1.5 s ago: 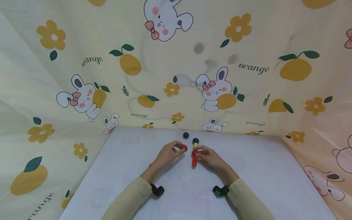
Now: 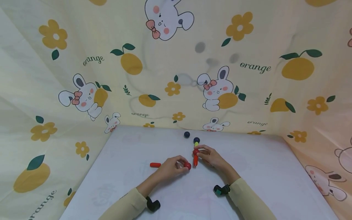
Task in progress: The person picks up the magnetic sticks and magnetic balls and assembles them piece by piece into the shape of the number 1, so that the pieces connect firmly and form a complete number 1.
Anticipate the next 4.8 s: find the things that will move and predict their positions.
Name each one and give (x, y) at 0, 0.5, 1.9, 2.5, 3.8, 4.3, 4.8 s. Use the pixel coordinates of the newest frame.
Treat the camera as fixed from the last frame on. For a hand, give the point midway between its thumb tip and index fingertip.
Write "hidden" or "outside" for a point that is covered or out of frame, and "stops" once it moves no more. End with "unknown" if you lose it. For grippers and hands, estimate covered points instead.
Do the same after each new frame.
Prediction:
red magnetic ball: (188, 166) (191, 169) (195, 169) stops
left hand: (192, 167) (193, 170) (197, 169) (199, 169) (191, 167) (178, 160) (169, 161)

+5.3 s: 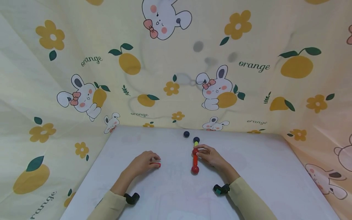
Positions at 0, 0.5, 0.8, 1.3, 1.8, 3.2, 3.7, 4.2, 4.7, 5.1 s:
red magnetic stick: (157, 165) (156, 164) (156, 164) (163, 164) (172, 167) (189, 179) (192, 181) (194, 180) stops
left hand: (163, 164) (161, 165) (162, 165) (168, 166) (177, 170) (193, 179) (196, 180) stops

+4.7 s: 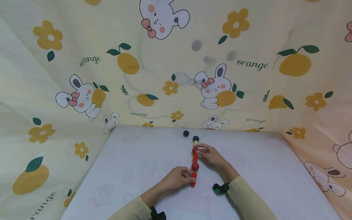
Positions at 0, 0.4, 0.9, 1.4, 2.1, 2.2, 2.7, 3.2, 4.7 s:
left hand: (198, 179) (198, 178) (198, 177) (198, 176) (198, 176) (198, 176) (196, 176) (193, 173) (187, 139)

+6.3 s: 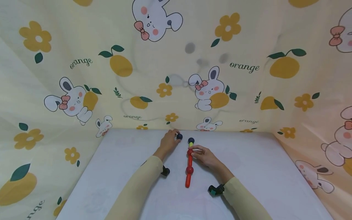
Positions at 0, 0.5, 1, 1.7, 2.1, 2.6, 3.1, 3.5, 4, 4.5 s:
dark blue magnetic ball: (179, 137) (178, 138) (176, 142) (179, 149) (175, 154) (173, 157) (172, 161) (171, 165) (170, 171) (171, 175)
left hand: (183, 137) (182, 137) (180, 142) (183, 150) (179, 155) (177, 158) (177, 161) (175, 165) (175, 172) (175, 175)
right hand: (193, 151) (193, 151) (193, 151) (193, 151) (193, 151) (194, 151) (194, 151) (195, 152) (196, 156) (191, 169)

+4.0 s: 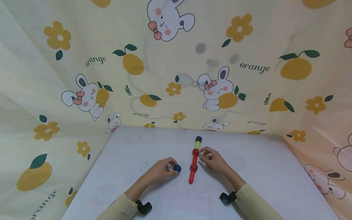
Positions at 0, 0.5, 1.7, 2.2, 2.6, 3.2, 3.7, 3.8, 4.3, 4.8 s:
dark blue magnetic ball: (177, 169) (178, 173) (183, 181) (184, 182) (185, 183) (187, 185) stops
left hand: (181, 170) (182, 173) (187, 181) (189, 183) (189, 184) (191, 185) stops
right hand: (202, 155) (197, 167) (194, 175) (194, 175) (194, 175) (194, 175) (194, 175) (194, 175) (194, 175) (196, 168)

